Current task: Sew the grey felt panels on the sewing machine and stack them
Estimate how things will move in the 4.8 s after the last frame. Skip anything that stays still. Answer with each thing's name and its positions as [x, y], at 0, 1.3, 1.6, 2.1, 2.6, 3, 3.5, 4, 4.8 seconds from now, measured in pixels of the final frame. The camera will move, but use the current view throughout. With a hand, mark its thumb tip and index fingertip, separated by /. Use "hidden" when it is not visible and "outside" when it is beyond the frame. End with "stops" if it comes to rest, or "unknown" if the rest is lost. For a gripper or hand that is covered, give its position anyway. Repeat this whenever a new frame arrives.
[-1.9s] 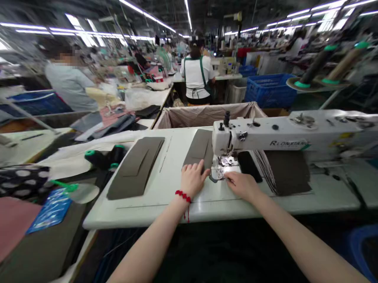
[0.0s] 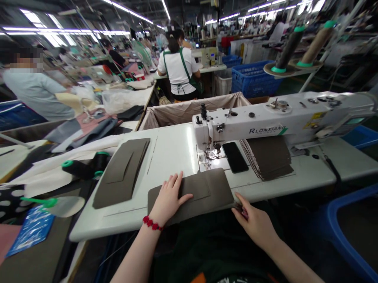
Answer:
grey felt panel: [190, 195] [122, 173] stops
grey felt panel: [272, 156] [269, 153] [260, 162] [196, 215] [197, 194] [200, 194] [201, 195] [200, 193] [200, 184]
small thread snips: [241, 210] hidden [262, 202] [227, 207] [212, 175] stops
left hand: [191, 193]/[184, 173] [154, 167]/[145, 156] [215, 176]/[223, 173] [184, 193]/[173, 178] [200, 183]/[200, 168] [204, 180]/[205, 166] unknown
right hand: [238, 212]/[237, 196] [261, 169]/[264, 155] [263, 196]/[253, 187] [224, 207]/[216, 203] [215, 175]/[210, 165] stops

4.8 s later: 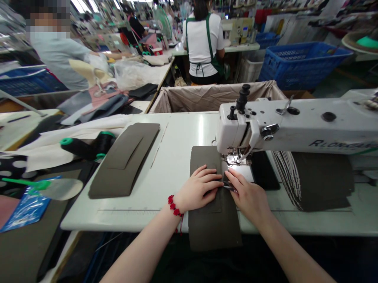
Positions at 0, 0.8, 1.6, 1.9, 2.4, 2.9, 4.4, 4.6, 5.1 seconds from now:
grey felt panel: [213, 195] [209, 166] [206, 145] [205, 138] [205, 136] [205, 136] [199, 215] [199, 221] [200, 222]
small thread snips: [229, 187] [229, 186] [230, 187] [230, 187] [232, 188] [231, 188] [280, 240] [272, 245] [256, 233]
left hand: [216, 190]/[226, 186] [215, 188]/[224, 184] [214, 181]/[221, 171] [216, 181]/[219, 164] [216, 181]/[218, 164] [216, 181]/[218, 164] [194, 217]/[201, 209] [240, 242]/[238, 216] [251, 241]/[252, 242]
right hand: [234, 187]/[227, 173] [234, 187]/[227, 173] [236, 188]/[227, 173] [236, 189]/[227, 174] [235, 188]/[227, 174] [236, 188]/[227, 173] [279, 245]/[273, 241] [271, 252]/[268, 246] [260, 242]/[258, 244]

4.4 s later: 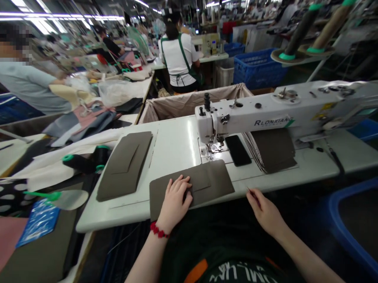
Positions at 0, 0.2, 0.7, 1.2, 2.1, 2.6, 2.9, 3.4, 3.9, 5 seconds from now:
grey felt panel: [191, 187] [190, 189] [191, 189] [191, 191] [122, 163] [125, 164] stops
grey felt panel: [275, 149] [275, 149] [275, 149] [275, 149] [273, 148] [270, 151] [231, 196] [196, 208] [202, 189] [205, 188]
small thread snips: [252, 194] [248, 200] [236, 195] [236, 201] [257, 189] [271, 181] [245, 175] [211, 167] [213, 166] [214, 168]
left hand: [189, 194]/[194, 187] [224, 202]/[221, 185] [231, 198]/[232, 200] [184, 187]/[175, 170] [143, 161]/[130, 148] [206, 170]/[208, 163] [230, 174]/[225, 163] [186, 188]/[190, 171] [206, 176]/[206, 159] [206, 176]/[207, 160]
right hand: [250, 197]/[248, 198] [247, 204]/[246, 203] [239, 200]/[239, 203] [233, 202]/[232, 187] [265, 165]/[278, 147] [275, 182]/[266, 172] [231, 245]/[229, 243] [216, 169]/[207, 159] [215, 166]/[210, 156] [216, 167]/[211, 158]

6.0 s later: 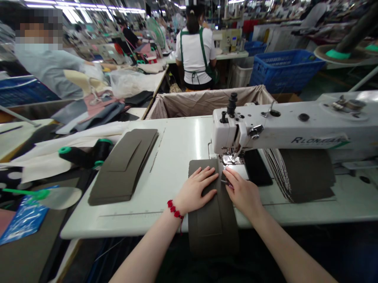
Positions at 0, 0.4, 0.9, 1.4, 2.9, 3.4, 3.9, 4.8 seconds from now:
grey felt panel: [211, 205] [210, 198] [208, 184] [205, 167] [199, 139] [198, 139] [198, 141] [181, 227]
small thread snips: [226, 182] [226, 183] [226, 182] [226, 183] [226, 182] [226, 182] [226, 182] [252, 205]
right hand: [229, 183]/[224, 171] [229, 183]/[224, 171] [228, 183]/[224, 171] [229, 183]/[223, 171] [229, 183]/[224, 172] [229, 184]/[224, 171] [229, 184]/[224, 172] [248, 205]/[242, 198]

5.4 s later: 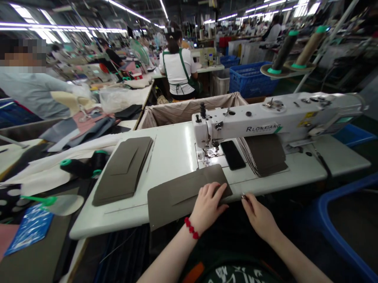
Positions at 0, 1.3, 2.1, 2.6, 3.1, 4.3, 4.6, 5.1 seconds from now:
grey felt panel: [188, 194] [188, 202] [122, 169] stops
grey felt panel: [267, 153] [267, 153] [267, 153] [265, 153] [224, 201] [200, 194] [201, 192] [200, 190]
small thread snips: [247, 200] [232, 204] [259, 176] [265, 172] hidden [210, 170] stops
left hand: [226, 204]/[225, 185] [193, 197]/[183, 183] [144, 165]/[130, 151] [189, 172]/[190, 164] [209, 184]/[205, 170] unknown
right hand: [245, 202]/[243, 202] [230, 205]/[227, 189] [254, 175]/[256, 161] [264, 171]/[262, 163] unknown

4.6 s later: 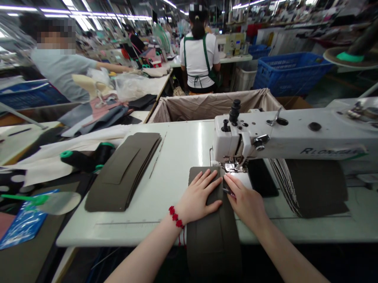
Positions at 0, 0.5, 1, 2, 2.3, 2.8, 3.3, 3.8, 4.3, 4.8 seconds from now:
grey felt panel: [213, 219] [211, 216] [210, 205] [206, 167] [204, 159] [203, 149] [202, 145] [202, 146] [203, 147] [188, 204]
left hand: [220, 203]/[223, 179] [217, 199]/[224, 185] [215, 196]/[223, 188] [215, 193]/[221, 183] [214, 192]/[221, 181] [213, 189]/[217, 175] [214, 188]/[216, 170] [214, 188]/[217, 171] [215, 189]/[217, 171] [189, 193]/[193, 177]

